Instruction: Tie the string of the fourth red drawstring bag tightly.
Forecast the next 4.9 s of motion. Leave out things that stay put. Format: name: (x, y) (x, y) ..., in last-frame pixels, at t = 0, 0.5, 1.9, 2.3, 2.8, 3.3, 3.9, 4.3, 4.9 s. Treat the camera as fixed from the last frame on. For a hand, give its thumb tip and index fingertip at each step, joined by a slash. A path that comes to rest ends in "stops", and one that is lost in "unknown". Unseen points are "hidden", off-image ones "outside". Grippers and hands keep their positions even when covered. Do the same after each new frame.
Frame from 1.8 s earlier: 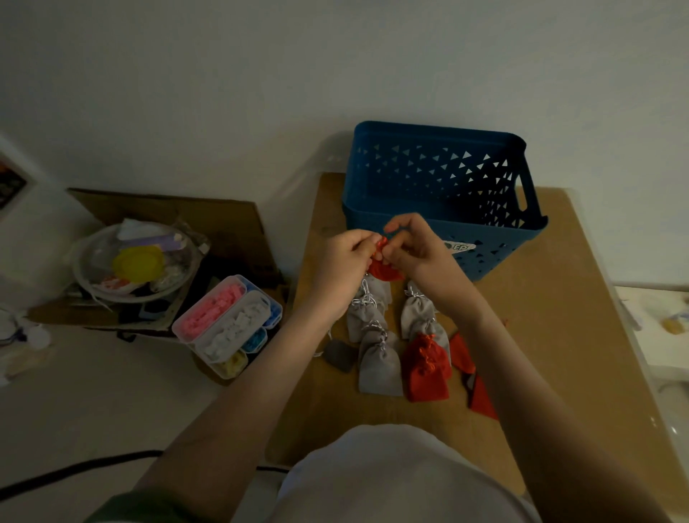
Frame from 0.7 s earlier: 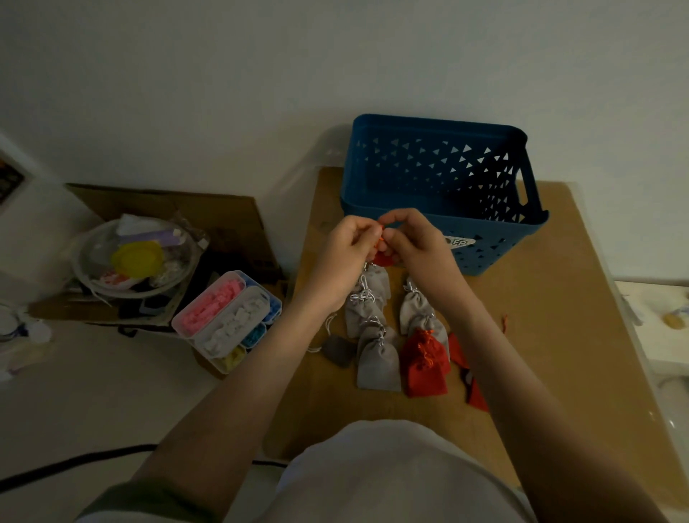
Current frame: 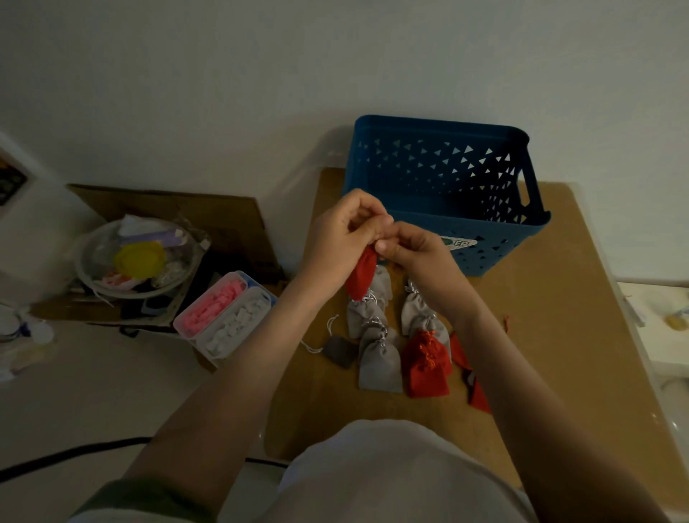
red drawstring bag: (362, 274) (361, 273) (369, 270) (365, 267) (375, 278) (367, 268) (374, 285) (371, 280) (378, 283)
left hand: (389, 217)/(388, 214) (371, 210)/(369, 203) (376, 239)/(375, 244) (368, 228)/(376, 232) (373, 229)/(369, 231) (352, 219)/(356, 221) (359, 225)/(373, 234) (368, 232)/(373, 241) (375, 234)/(380, 240)
right hand: (374, 245)/(369, 242) (376, 243)/(377, 249) (386, 227)/(374, 222) (378, 249)/(382, 254) (381, 239)/(379, 252) (374, 246)/(371, 242) (366, 241)/(373, 242) (369, 241)/(368, 239) (378, 238)/(371, 249)

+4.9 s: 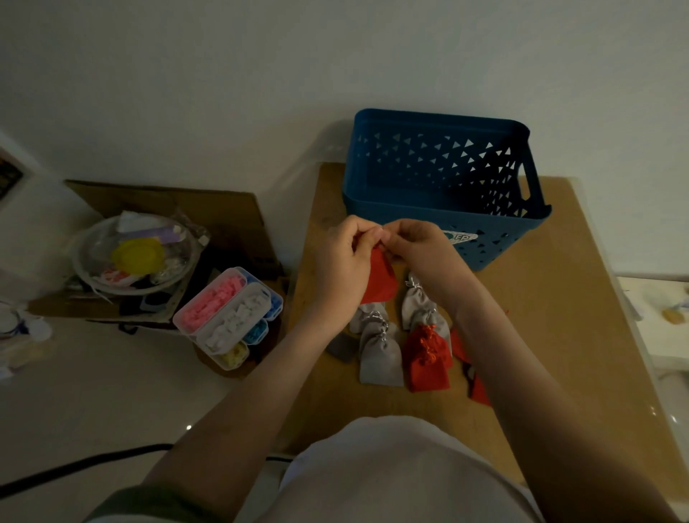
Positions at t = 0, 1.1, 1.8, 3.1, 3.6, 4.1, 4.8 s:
red drawstring bag: (380, 277) (388, 279) (406, 289) (384, 292) (390, 281) (378, 284) (410, 280)
left hand: (377, 227)/(383, 233) (376, 219)/(386, 233) (380, 239)/(389, 236) (376, 245)/(385, 245) (376, 250)/(374, 237) (370, 237)/(385, 220) (415, 237)/(421, 225)
right hand: (379, 232)/(373, 242) (381, 234)/(384, 246) (379, 244)/(374, 259) (377, 254)/(370, 263) (375, 248)/(373, 257) (383, 228)/(371, 246) (417, 238)/(413, 244)

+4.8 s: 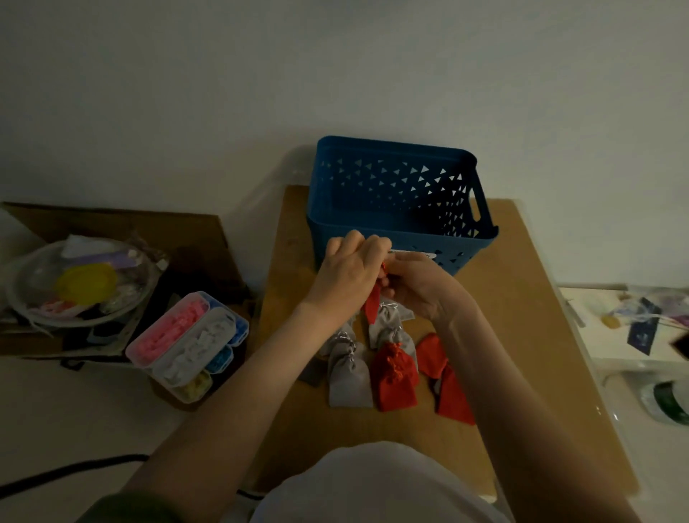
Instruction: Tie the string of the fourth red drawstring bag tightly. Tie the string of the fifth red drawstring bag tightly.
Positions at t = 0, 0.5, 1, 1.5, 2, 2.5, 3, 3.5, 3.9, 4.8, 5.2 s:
red drawstring bag: (374, 301) (398, 300) (430, 317) (459, 354) (424, 357) (413, 341) (422, 324) stops
red drawstring bag: (455, 399) (455, 399) (455, 399) (455, 399) (455, 401) (453, 405) (447, 392) (431, 357) (381, 312) (402, 297) (391, 297)
left hand: (376, 260)/(382, 248) (408, 259)/(400, 260) (431, 276)/(422, 276) (463, 337)/(456, 345) (415, 338)/(416, 346) (409, 310)/(405, 314) (419, 310)/(425, 287) (425, 325)/(419, 334) (367, 266)/(365, 278) (370, 266)/(375, 257) (366, 256)/(368, 255)
right hand: (379, 260)/(375, 266) (413, 268)/(416, 271) (437, 296)/(439, 299) (474, 332)/(469, 338) (466, 394)/(467, 369) (483, 394)/(479, 386) (470, 391)/(473, 380) (451, 337)/(449, 335) (408, 302)/(407, 303) (414, 274)/(412, 283) (434, 290)/(430, 301)

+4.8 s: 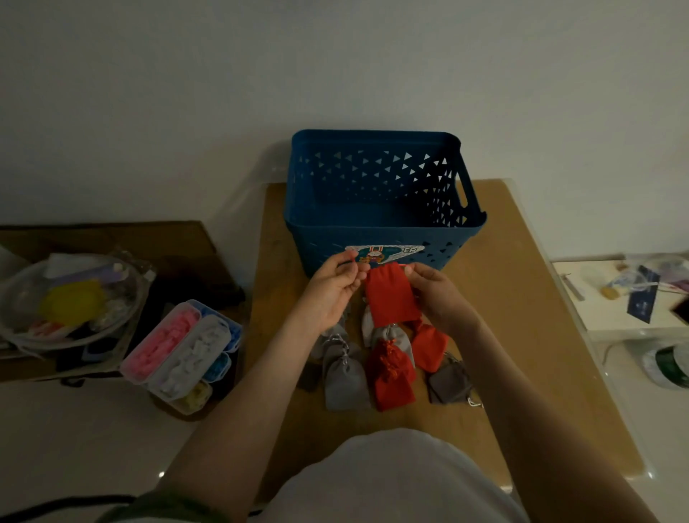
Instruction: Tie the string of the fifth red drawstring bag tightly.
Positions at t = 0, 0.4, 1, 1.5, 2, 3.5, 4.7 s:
red drawstring bag: (391, 294) (379, 296) (394, 314) (385, 311) (357, 321) (358, 299) (352, 324)
left hand: (354, 267)/(358, 257) (348, 256)/(350, 255) (380, 287)/(396, 287) (369, 264)/(378, 279) (351, 253)/(360, 261) (351, 254)/(343, 263) (339, 258)/(344, 264)
right hand: (401, 271)/(399, 281) (423, 285)/(420, 297) (394, 266)/(380, 271) (378, 268)/(377, 267) (357, 275)/(352, 265) (361, 262)/(349, 269) (354, 277)/(353, 283)

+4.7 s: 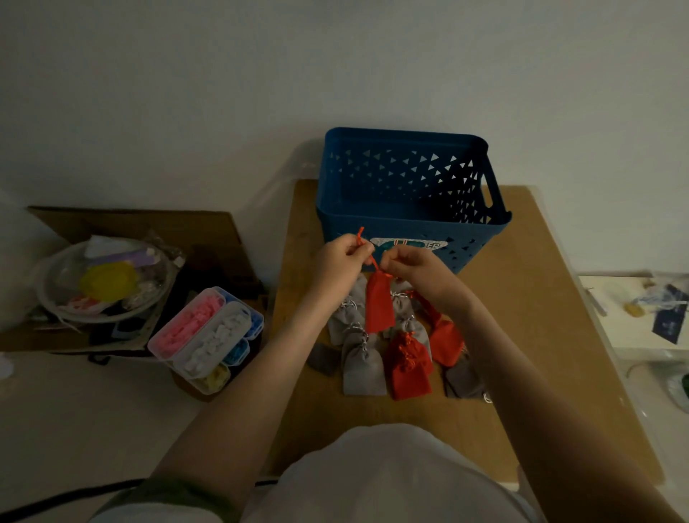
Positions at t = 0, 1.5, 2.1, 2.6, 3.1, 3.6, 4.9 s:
red drawstring bag: (379, 303) (384, 290) (378, 297) (369, 284) (385, 294) (392, 292) (367, 294)
left hand: (368, 244)/(372, 250) (382, 242)/(388, 250) (395, 247)/(384, 271) (373, 233)/(374, 246) (377, 234)/(377, 257) (384, 256)/(376, 275) (372, 239)/(381, 249)
right hand: (381, 263)/(379, 268) (390, 249)/(386, 254) (389, 250)/(378, 254) (384, 243)/(383, 251) (379, 247)/(376, 240) (378, 245)/(377, 252) (381, 245)/(374, 254)

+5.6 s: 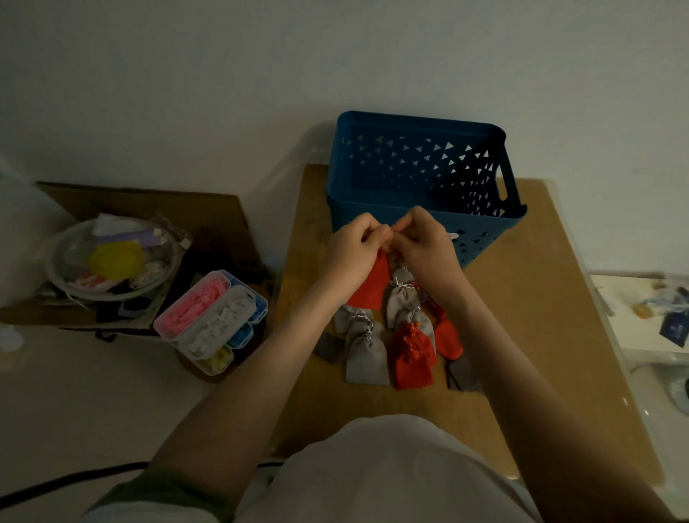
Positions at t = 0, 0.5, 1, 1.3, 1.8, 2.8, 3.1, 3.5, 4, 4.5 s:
red drawstring bag: (372, 285) (363, 285) (369, 263) (369, 264) (362, 264) (382, 278) (372, 282) (377, 245) (369, 280) (366, 273)
left hand: (384, 226)/(384, 243) (378, 230)/(382, 243) (378, 210)/(384, 215) (377, 210)/(382, 218) (378, 216)/(387, 218) (379, 243)/(382, 235) (367, 248)/(369, 234) (375, 237)/(372, 236) (381, 242)/(384, 241) (376, 230)/(373, 232)
right hand: (390, 233)/(395, 235) (385, 233)/(388, 229) (383, 223)/(382, 233) (381, 224)/(377, 233) (381, 225)/(375, 232) (379, 236)/(385, 226) (374, 246)/(373, 238) (377, 234)/(367, 241) (382, 250)/(378, 252) (384, 245)/(381, 250)

